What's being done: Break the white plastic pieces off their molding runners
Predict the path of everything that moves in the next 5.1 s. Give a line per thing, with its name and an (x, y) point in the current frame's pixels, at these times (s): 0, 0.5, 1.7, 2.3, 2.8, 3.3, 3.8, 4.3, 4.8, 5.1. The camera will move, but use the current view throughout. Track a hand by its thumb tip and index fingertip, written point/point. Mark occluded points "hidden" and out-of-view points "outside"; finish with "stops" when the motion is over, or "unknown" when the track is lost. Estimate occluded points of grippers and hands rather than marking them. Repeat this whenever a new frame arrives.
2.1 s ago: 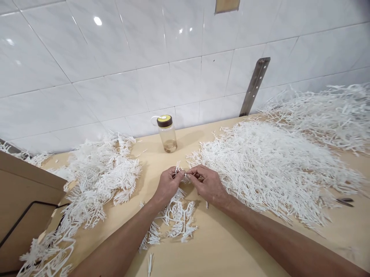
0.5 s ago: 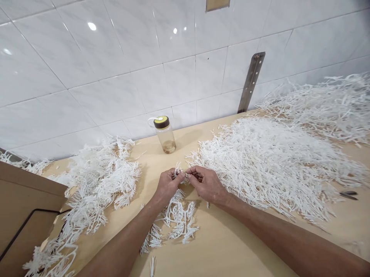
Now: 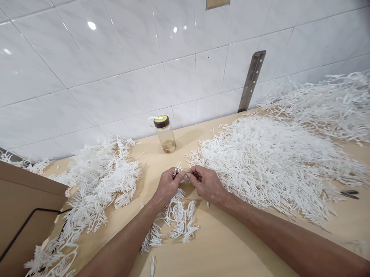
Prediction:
left hand: (188, 171)/(182, 179) (188, 172)/(181, 180) (181, 164)/(181, 173) (184, 167)/(180, 180) (185, 167)/(181, 180) (188, 170)/(182, 183) (189, 171)/(179, 183) (183, 168)/(177, 180) (185, 167)/(179, 180) (187, 169)/(182, 179)
right hand: (189, 174)/(188, 176) (190, 174)/(188, 176) (193, 170)/(191, 168) (189, 175)/(187, 177) (188, 175)/(186, 175) (190, 172)/(189, 175) (191, 174)/(189, 177) (196, 167)/(195, 169) (189, 173)/(187, 173) (190, 174)/(187, 174)

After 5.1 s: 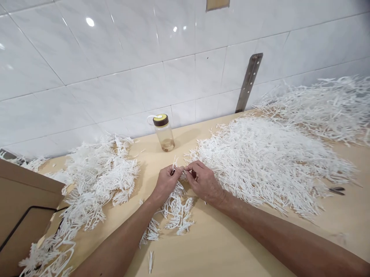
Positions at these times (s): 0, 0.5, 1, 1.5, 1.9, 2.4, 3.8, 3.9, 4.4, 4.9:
white plastic runner with molded pieces: (175, 205) (174, 206) (174, 203) (175, 205) (175, 205) (174, 204) (170, 196) (169, 196) (175, 201) (175, 201)
left hand: (185, 167)/(180, 177) (186, 168)/(181, 176) (180, 164)/(175, 175) (184, 166)/(178, 177) (184, 168)/(182, 175) (181, 166)/(177, 175) (175, 160)/(172, 171) (176, 160)/(172, 173) (181, 164)/(178, 175) (182, 162)/(178, 174)
right hand: (187, 171)/(185, 172) (189, 171)/(188, 174) (193, 167)/(192, 167) (186, 172)/(185, 173) (188, 172)/(186, 175) (191, 166)/(192, 168) (191, 171)/(190, 172) (194, 168)/(193, 168) (185, 173)/(181, 172) (185, 172)/(183, 173)

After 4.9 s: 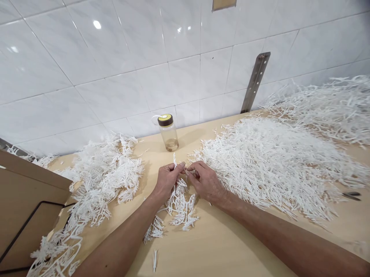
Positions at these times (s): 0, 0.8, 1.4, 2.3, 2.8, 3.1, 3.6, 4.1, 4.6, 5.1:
left hand: (187, 162)/(183, 173) (190, 168)/(187, 172) (182, 163)/(178, 169) (188, 166)/(185, 170) (186, 166)/(184, 172) (187, 166)/(185, 172) (187, 163)/(184, 171) (187, 165)/(184, 171) (180, 157)/(180, 167) (178, 156)/(181, 170)
right hand: (190, 172)/(188, 173) (190, 174)/(190, 177) (190, 178)/(189, 182) (190, 174)/(188, 179) (191, 173)/(191, 176) (189, 174)/(187, 174) (188, 170)/(190, 173) (193, 171)/(192, 172) (203, 158)/(202, 160) (184, 181)/(183, 177)

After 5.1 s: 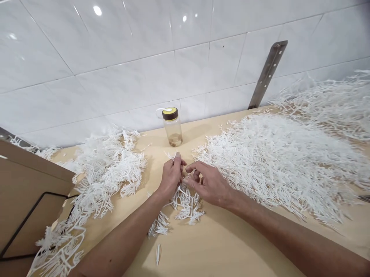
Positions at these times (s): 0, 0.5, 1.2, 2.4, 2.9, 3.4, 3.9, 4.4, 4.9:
white plastic runner with molded pieces: (185, 200) (190, 186) (189, 177) (191, 178) (191, 178) (189, 177) (193, 174) (194, 178) (192, 185)
left hand: (183, 152)/(186, 165) (196, 165)/(192, 163) (183, 163)/(183, 159) (190, 159)/(186, 167) (191, 159)/(187, 165) (191, 161)/(188, 163) (192, 162)/(185, 161) (181, 154)/(175, 155) (195, 170)/(195, 164)
right hand: (189, 177)/(188, 173) (196, 165)/(197, 165) (206, 157)/(207, 159) (196, 168)/(198, 169) (195, 168)/(199, 175) (197, 165)/(197, 166) (202, 157)/(208, 165) (200, 159)/(202, 167) (198, 162)/(196, 168)

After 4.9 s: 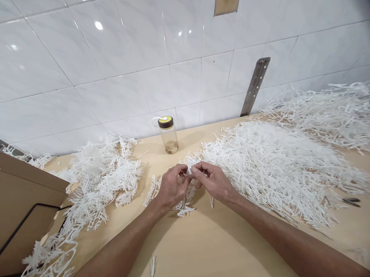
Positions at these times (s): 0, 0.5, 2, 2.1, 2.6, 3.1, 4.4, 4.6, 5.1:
white plastic runner with molded pieces: (187, 192) (188, 196) (188, 196) (188, 197) (187, 201) (185, 205) stops
left hand: (190, 177)/(190, 172) (188, 168)/(185, 171) (189, 177)/(191, 172) (190, 178)/(191, 174) (196, 179)/(194, 179) (195, 180)/(192, 182) stops
right hand: (192, 169)/(191, 175) (190, 176)/(187, 176) (195, 168)/(195, 172) (196, 168)/(195, 172) (197, 169)/(193, 168) (198, 170)/(194, 172) stops

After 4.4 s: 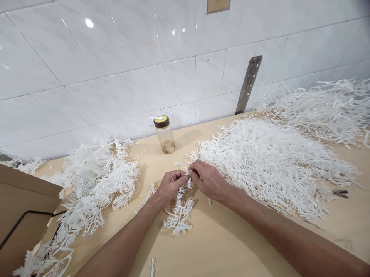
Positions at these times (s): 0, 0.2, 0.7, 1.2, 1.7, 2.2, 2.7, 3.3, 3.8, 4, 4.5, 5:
right hand: (194, 171)/(189, 173) (194, 172)/(190, 172) (195, 172)/(190, 173) (195, 172)/(191, 172) (204, 157)/(203, 159) (193, 170)/(191, 172) (192, 171)/(192, 175) (194, 169)/(193, 174) (192, 168)/(189, 170) (192, 170)/(185, 170) (193, 170)/(191, 174) (196, 166)/(193, 169)

